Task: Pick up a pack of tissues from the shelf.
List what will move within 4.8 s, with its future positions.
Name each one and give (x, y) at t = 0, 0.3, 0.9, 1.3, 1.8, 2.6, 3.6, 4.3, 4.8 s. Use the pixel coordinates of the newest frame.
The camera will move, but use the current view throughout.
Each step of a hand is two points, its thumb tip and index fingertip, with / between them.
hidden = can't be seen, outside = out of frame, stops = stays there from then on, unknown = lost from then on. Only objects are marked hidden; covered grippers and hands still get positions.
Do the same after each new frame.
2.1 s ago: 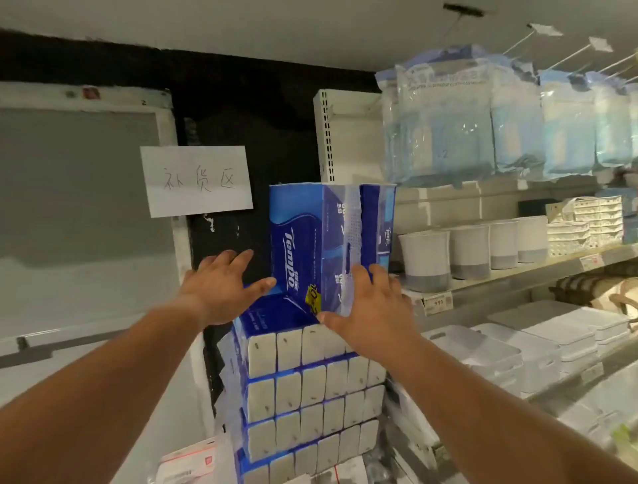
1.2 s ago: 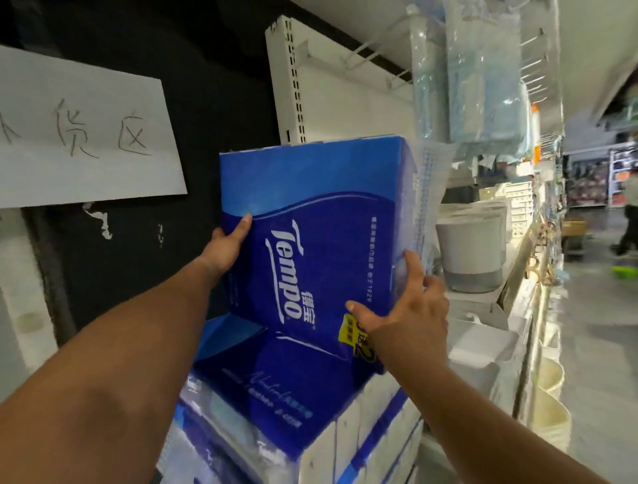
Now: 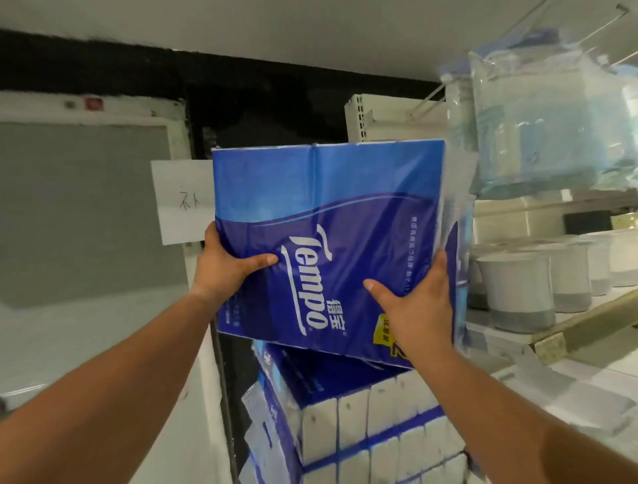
blue Tempo tissue pack: (329, 251) (308, 260) outside hidden hidden hidden hidden hidden hidden
left hand: (273, 255)/(227, 220) (239, 274)/(166, 232) unknown
right hand: (367, 281)/(441, 245) (365, 290)/(431, 243) (138, 431)/(285, 287) unknown

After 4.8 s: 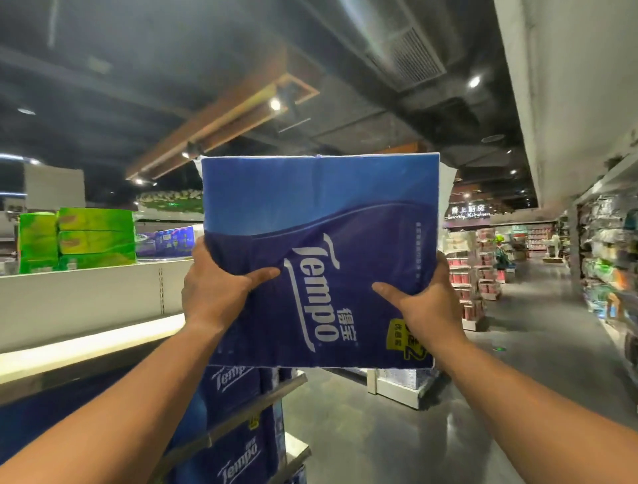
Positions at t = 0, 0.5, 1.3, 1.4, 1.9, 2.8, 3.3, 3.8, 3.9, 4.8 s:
blue Tempo tissue pack: (322, 261) (334, 251) (291, 243) (285, 244) (262, 259) (233, 274) stops
left hand: (279, 266)/(213, 232) (317, 252)/(275, 235) (284, 247)/(254, 233) (280, 249)/(250, 235) (259, 262)/(234, 252) (230, 276)/(206, 268) (236, 275)/(205, 265) (258, 278)/(234, 261) (263, 282)/(239, 264) (313, 293)/(288, 284)
right hand: (373, 284)/(418, 252) (366, 261)/(388, 244) (314, 252)/(326, 239) (309, 253)/(320, 241) (283, 265)/(291, 255) (254, 275)/(260, 265) (256, 272)/(268, 261) (275, 273)/(281, 259) (279, 277)/(284, 262) (317, 283)/(307, 275)

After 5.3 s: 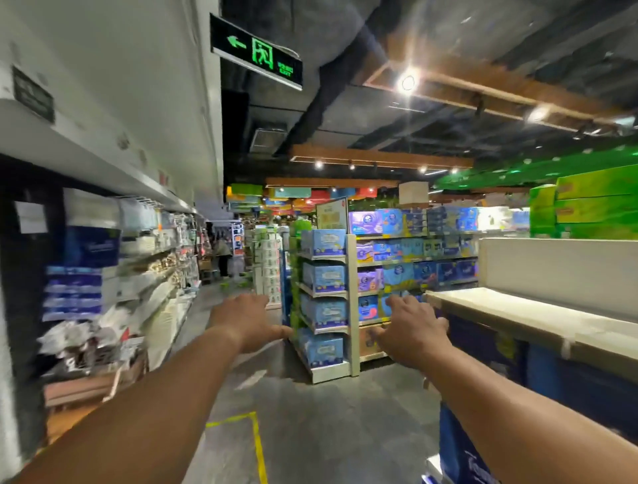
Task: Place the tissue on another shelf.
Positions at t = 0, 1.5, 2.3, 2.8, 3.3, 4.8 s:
left hand: (297, 332)/(273, 299) (171, 270)/(154, 266) (165, 257)/(150, 253) (147, 252)/(135, 248) (133, 249)/(119, 244) (85, 233)/(69, 239)
right hand: (365, 323)/(385, 299) (192, 263)/(199, 256) (178, 255)/(181, 250) (163, 251)/(165, 248) (147, 250)/(149, 245) (109, 248)/(122, 240)

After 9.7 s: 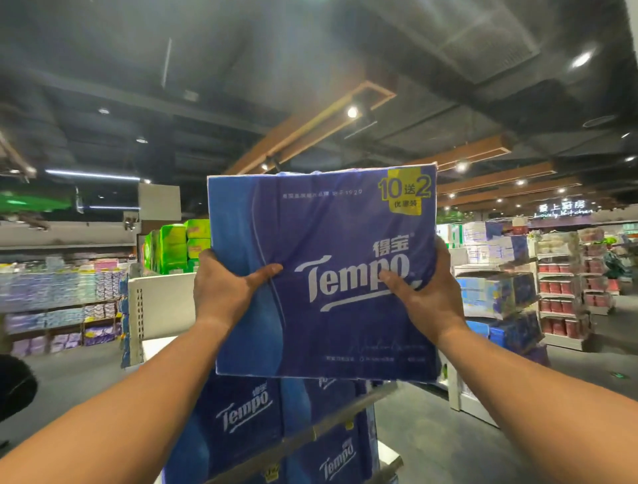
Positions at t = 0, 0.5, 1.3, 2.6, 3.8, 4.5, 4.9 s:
blue Tempo tissue pack: (325, 273) (330, 257) (310, 264) (274, 283) (287, 279) stops
left hand: (281, 263)/(227, 251) (299, 252)/(263, 246) (290, 267)/(260, 262) (257, 287)/(234, 280) (261, 293)/(241, 283) (336, 321)/(309, 312) (454, 399)/(443, 406)
right hand: (384, 272)/(421, 233) (365, 258)/(386, 236) (332, 267)/(343, 249) (293, 280)/(296, 271) (301, 293)/(303, 288) (345, 313)/(338, 307) (393, 361)/(373, 355)

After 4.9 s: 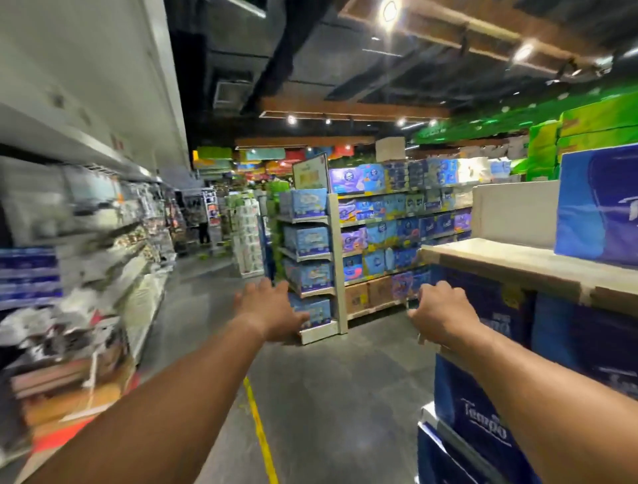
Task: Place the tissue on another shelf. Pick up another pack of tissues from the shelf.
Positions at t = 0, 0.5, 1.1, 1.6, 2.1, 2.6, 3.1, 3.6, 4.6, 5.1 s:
left hand: (311, 313)/(284, 288) (62, 424)/(9, 390) outside (52, 379)/(3, 364) (96, 317)/(64, 309) (100, 279)/(75, 275) (105, 262)/(87, 260) (100, 246)/(85, 245) (46, 234)/(22, 248) (33, 242)/(27, 250)
right hand: (408, 308)/(422, 297) (207, 391)/(217, 368) (188, 403)/(185, 386) (156, 339)/(165, 329) (152, 300)/(160, 295) (142, 270)/(147, 268) (137, 254)/(140, 253) (126, 243)/(127, 242) (67, 234)/(71, 235) (50, 242)/(56, 245)

